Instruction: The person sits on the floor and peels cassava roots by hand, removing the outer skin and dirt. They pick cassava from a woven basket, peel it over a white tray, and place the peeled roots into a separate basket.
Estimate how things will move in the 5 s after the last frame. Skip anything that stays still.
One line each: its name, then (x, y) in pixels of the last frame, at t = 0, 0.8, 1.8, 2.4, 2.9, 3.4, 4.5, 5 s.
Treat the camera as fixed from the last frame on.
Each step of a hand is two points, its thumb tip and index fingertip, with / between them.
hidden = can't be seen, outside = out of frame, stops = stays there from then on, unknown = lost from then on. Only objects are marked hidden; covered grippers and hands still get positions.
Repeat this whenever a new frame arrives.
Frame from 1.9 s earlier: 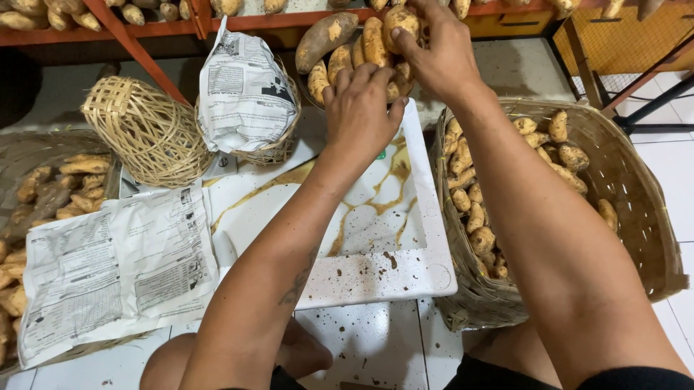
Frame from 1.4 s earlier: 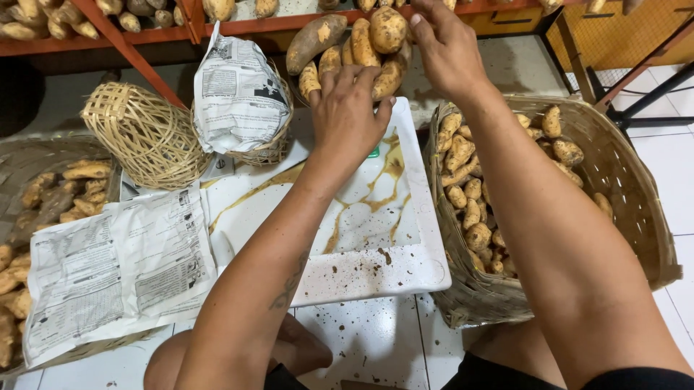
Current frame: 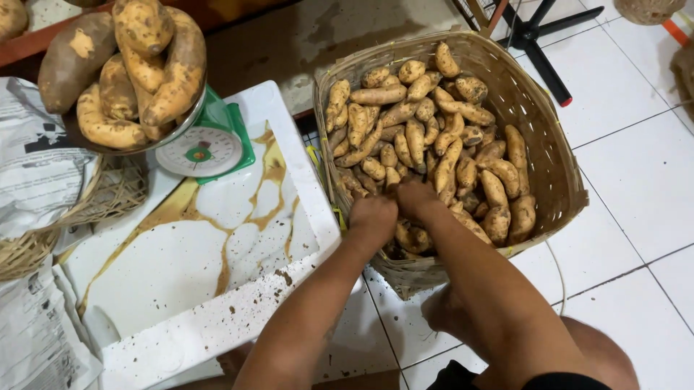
plump yellow-tan sweet potato: hidden (386, 167) (403, 142) (400, 146) (400, 152) (401, 157) (397, 159) (396, 154)
left hand: (388, 217)/(383, 219) (375, 169)/(361, 154) (415, 154)/(393, 119) (423, 161)/(387, 112) (419, 168)/(393, 119) (419, 173)/(396, 125) (411, 177)/(392, 130) (415, 169)/(391, 123)
right hand: (398, 207)/(396, 195) (389, 160)/(393, 149) (434, 141)/(431, 132) (434, 147)/(433, 132) (433, 152)/(431, 145) (433, 157)/(429, 153) (420, 165)/(417, 162) (425, 147)/(423, 137)

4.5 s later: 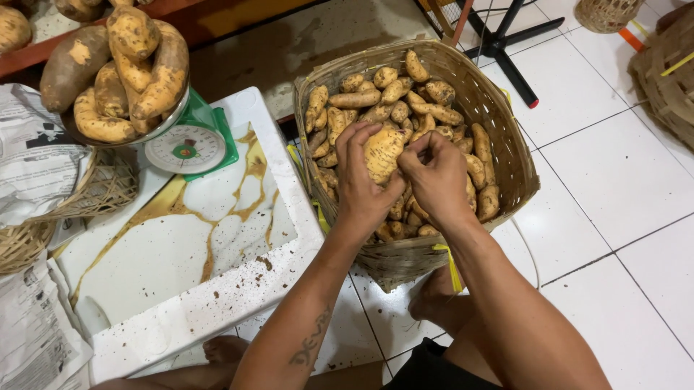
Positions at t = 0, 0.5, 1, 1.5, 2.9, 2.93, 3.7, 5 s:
plump yellow-tan sweet potato: (383, 153) (381, 148) (391, 148) (390, 153) (380, 148) (377, 149) (264, 203) (213, 225)
left hand: (395, 171)/(378, 125) (399, 162)/(377, 119) (404, 164)/(393, 119) (394, 161)/(394, 129) (360, 145)/(350, 119) (354, 146)/(348, 119) (234, 200)/(247, 165) (193, 219)/(210, 204)
right hand: (404, 159)/(401, 156) (409, 142)/(407, 133) (416, 137)/(413, 127) (420, 130)/(416, 129) (389, 153)/(398, 124) (386, 156)/(398, 127) (266, 218)/(260, 171) (230, 237)/(227, 200)

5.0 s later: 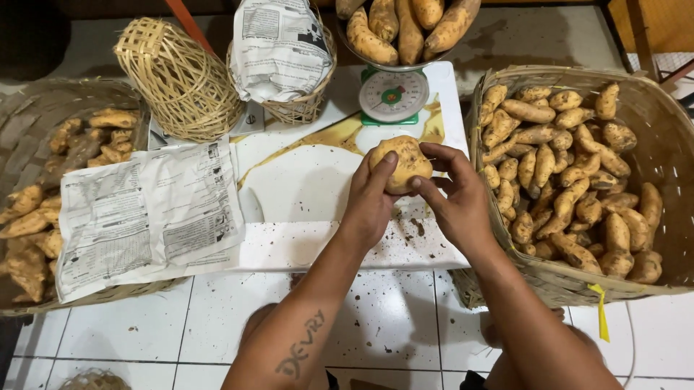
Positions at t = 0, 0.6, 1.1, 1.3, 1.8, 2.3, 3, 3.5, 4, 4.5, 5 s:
plump yellow-tan sweet potato: (400, 165) (412, 149) (406, 147) (401, 150) (412, 164) (406, 165) (395, 166) (389, 165) (374, 162) (378, 158) (370, 158)
left hand: (394, 152)/(400, 146) (418, 151)/(414, 122) (414, 153)/(410, 125) (409, 155)/(405, 127) (407, 158)/(404, 137) (403, 155)/(408, 139) (393, 153)/(395, 139) (385, 148)/(391, 135) (346, 137)/(368, 135) (358, 141)/(365, 138) (348, 137)/(364, 127)
right hand: (412, 181)/(423, 147) (438, 165)/(444, 149) (441, 153)/(437, 150) (437, 157)/(435, 155) (451, 167)/(453, 159) (416, 179)/(432, 144) (402, 176)/(418, 144) (399, 174)/(410, 141) (375, 170)/(380, 134) (368, 174)/(383, 135) (365, 174)/(375, 139)

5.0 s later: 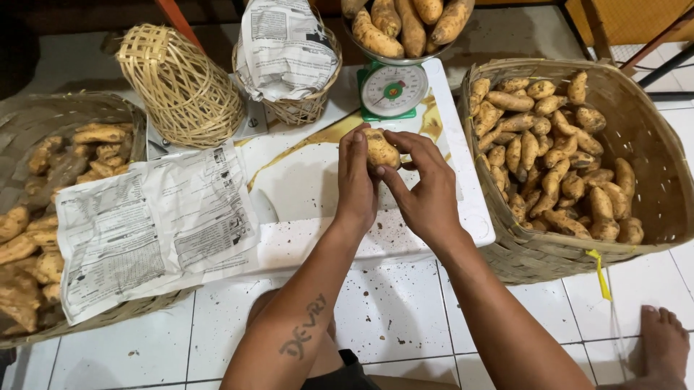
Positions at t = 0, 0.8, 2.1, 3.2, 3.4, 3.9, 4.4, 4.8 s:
plump yellow-tan sweet potato: (380, 152) (375, 148) (382, 155) (365, 154) (373, 152) (386, 158) (383, 170) (392, 163)
left hand: (357, 133)/(367, 124) (360, 135)/(369, 123) (366, 140)/(378, 130) (343, 140)/(356, 138) (377, 140)/(378, 137) (374, 143)/(384, 142) (351, 149)/(385, 153) (391, 152)/(393, 145)
right hand: (378, 167)/(386, 132) (381, 145)/(372, 118) (394, 148)/(381, 130) (368, 172)/(369, 134) (392, 142)/(372, 117) (391, 156)/(382, 129) (391, 165)/(385, 140) (405, 152)/(393, 127)

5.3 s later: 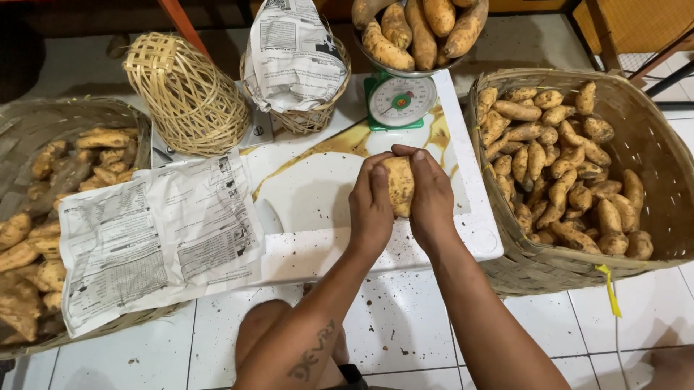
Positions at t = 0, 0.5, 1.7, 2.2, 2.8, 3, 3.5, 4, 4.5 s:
plump yellow-tan sweet potato: (397, 184) (398, 180) (403, 170) (403, 173) (408, 177) (408, 176) (400, 164) (414, 165) (405, 160)
left hand: (373, 166)/(391, 158) (377, 168)/(386, 163) (417, 181)/(397, 144) (420, 181)/(408, 150) (424, 185)/(419, 153) (424, 185)/(415, 151) (407, 167)/(384, 144) (430, 178)/(397, 142) (414, 169)/(392, 136)
right hand: (425, 154)/(399, 150) (429, 147)/(402, 154) (417, 174)/(422, 151) (426, 167)/(424, 166) (439, 164)/(438, 167) (444, 167)/(438, 168) (441, 179)/(443, 170) (431, 169)/(437, 142) (429, 165)/(433, 148)

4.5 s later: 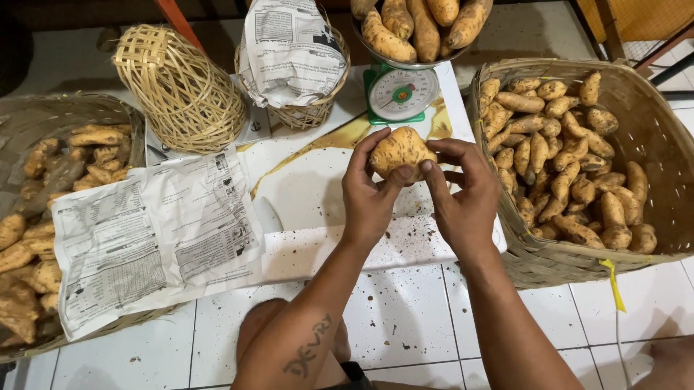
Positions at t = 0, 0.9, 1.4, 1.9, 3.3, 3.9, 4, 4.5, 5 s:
plump yellow-tan sweet potato: (401, 155) (407, 162) (405, 159) (408, 163) (423, 165) (406, 164) (405, 163) stops
left hand: (411, 164)/(387, 131) (427, 178)/(402, 138) (419, 171)/(398, 132) (410, 166)/(397, 130) (422, 177)/(407, 144) (424, 188)/(397, 132) (426, 188)/(395, 129) (433, 193)/(388, 128) (433, 191)/(390, 127)
right hand: (425, 160)/(429, 143) (442, 159)/(441, 159) (454, 170)/(447, 186) (429, 172)/(431, 134) (451, 155)/(450, 141) (430, 168)/(427, 144) (436, 167)/(430, 146) (429, 172)/(431, 164) (437, 165)/(437, 166)

